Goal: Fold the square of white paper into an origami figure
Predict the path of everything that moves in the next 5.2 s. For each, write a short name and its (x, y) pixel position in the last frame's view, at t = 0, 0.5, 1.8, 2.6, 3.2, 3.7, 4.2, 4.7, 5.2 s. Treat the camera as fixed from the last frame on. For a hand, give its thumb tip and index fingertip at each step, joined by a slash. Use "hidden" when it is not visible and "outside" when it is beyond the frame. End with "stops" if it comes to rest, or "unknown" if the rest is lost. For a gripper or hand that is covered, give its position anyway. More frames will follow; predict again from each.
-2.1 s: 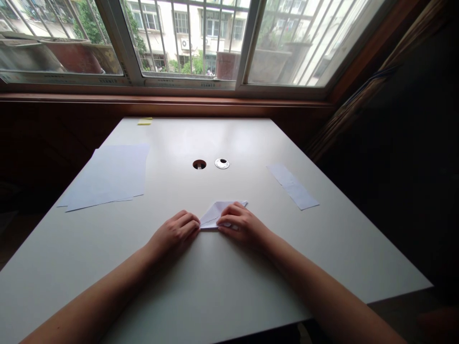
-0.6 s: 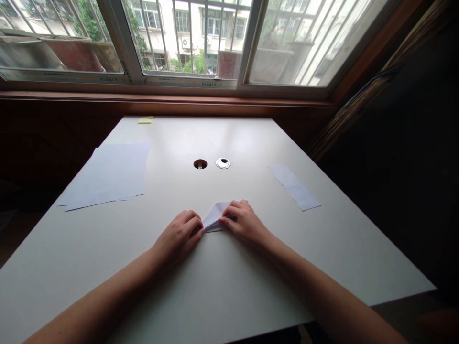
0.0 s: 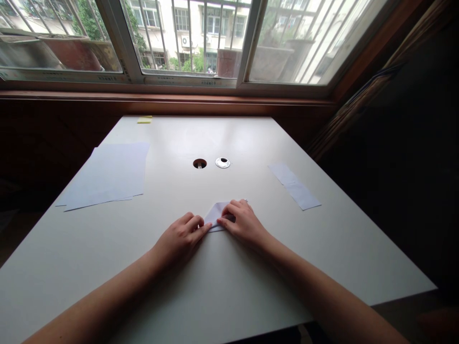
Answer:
left hand: (201, 233)/(214, 225) (202, 239)/(217, 227) (203, 242)/(219, 228) (205, 245)/(219, 230) (203, 244)/(220, 228) (204, 244)/(218, 229) (204, 247)/(218, 233) (202, 247)/(221, 243) (202, 251)/(222, 250)
right hand: (220, 220)/(225, 220) (224, 217)/(227, 219) (227, 217)/(232, 218) (228, 218)/(231, 220) (228, 217)/(231, 219) (228, 218)/(231, 218) (228, 218)/(229, 216) stops

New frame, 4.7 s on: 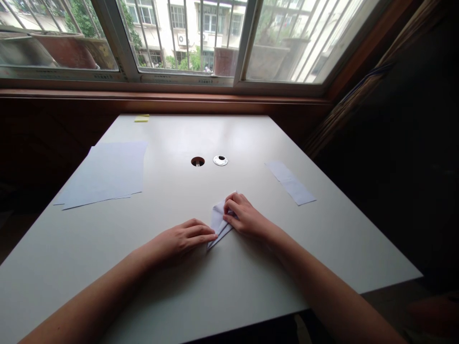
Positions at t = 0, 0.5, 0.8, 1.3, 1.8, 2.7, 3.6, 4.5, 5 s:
left hand: (200, 242)/(219, 237) (201, 245)/(220, 244) (200, 246)/(218, 245) (202, 250)/(212, 251) (205, 255)/(212, 253) (198, 226)/(199, 228) (201, 226)/(199, 228) (197, 224)/(196, 229) (197, 225)/(195, 228)

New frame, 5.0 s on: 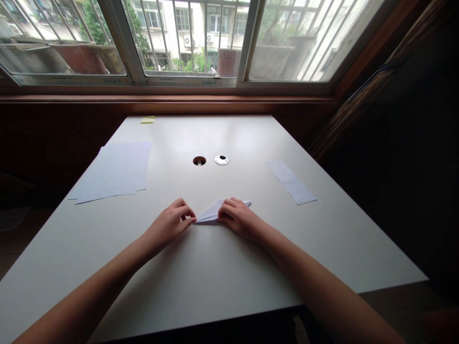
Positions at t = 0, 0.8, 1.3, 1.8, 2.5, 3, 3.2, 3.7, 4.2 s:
left hand: (196, 219)/(194, 222) (201, 218)/(198, 222) (200, 228)/(213, 218) (204, 231)/(212, 216) (197, 228)/(207, 219) (188, 227)/(197, 224) (185, 225)/(192, 224) (198, 229)/(211, 218) (196, 231)/(210, 217)
right hand: (220, 219)/(221, 219) (221, 213)/(224, 213) (221, 213)/(224, 213) (222, 211)/(225, 212) (222, 211)/(225, 212) (221, 212)/(225, 213) (221, 212)/(225, 212) (221, 212)/(224, 212) (227, 217)/(228, 211)

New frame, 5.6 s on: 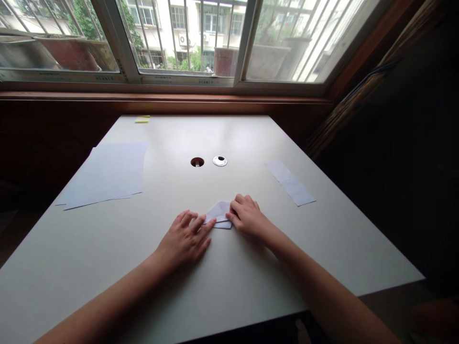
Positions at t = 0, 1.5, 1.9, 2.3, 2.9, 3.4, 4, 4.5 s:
folded white origami paper: (220, 214) (213, 205) (211, 204) (207, 208) stops
left hand: (208, 239)/(216, 219) (202, 237)/(206, 219) (203, 239)/(210, 221) (205, 244)/(213, 229) (206, 245)/(214, 230) (204, 244)/(214, 227) (201, 244)/(214, 237) (200, 251)/(214, 244)
right hand: (228, 213)/(233, 215) (224, 220)/(214, 209) (223, 221)/(212, 209) (222, 222)/(211, 210) (223, 211)/(214, 201) (224, 208)/(215, 198) (221, 219)/(211, 213) (221, 219)/(211, 212)

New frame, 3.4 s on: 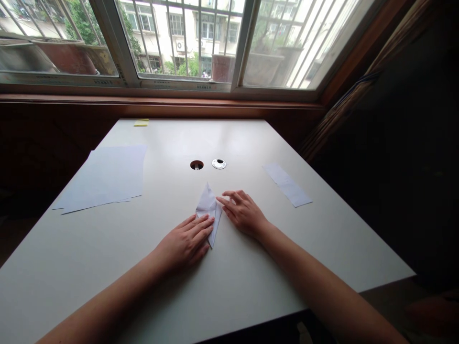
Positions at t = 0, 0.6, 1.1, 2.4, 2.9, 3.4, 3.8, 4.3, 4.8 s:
folded white origami paper: (209, 210) (208, 211) (208, 212) (207, 211) (207, 213) (207, 215) (207, 213) (203, 217) (201, 218)
left hand: (207, 246)/(216, 228) (203, 246)/(216, 239) (203, 253)/(217, 245) (202, 247)/(218, 240) (205, 255)/(218, 248) (204, 255)/(218, 249) (203, 252)/(217, 246) (189, 221)/(197, 209) (191, 224)/(199, 220)
right hand: (225, 210)/(217, 200) (223, 221)/(212, 215) (223, 221)/(213, 214) (223, 225)/(212, 218) (220, 217)/(211, 207) (219, 209)/(214, 196) (215, 224)/(213, 216) (214, 232)/(208, 221) (214, 237)/(205, 226)

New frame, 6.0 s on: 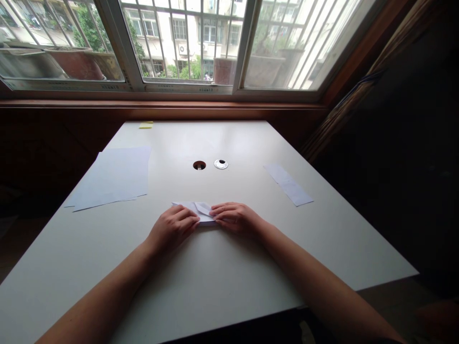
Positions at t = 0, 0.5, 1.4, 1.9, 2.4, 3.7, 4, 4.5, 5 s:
right hand: (219, 224)/(215, 224) (219, 223)/(220, 223) (220, 219)/(219, 221) (227, 216)/(226, 217) (224, 216)/(221, 217) (216, 217)/(216, 217) stops

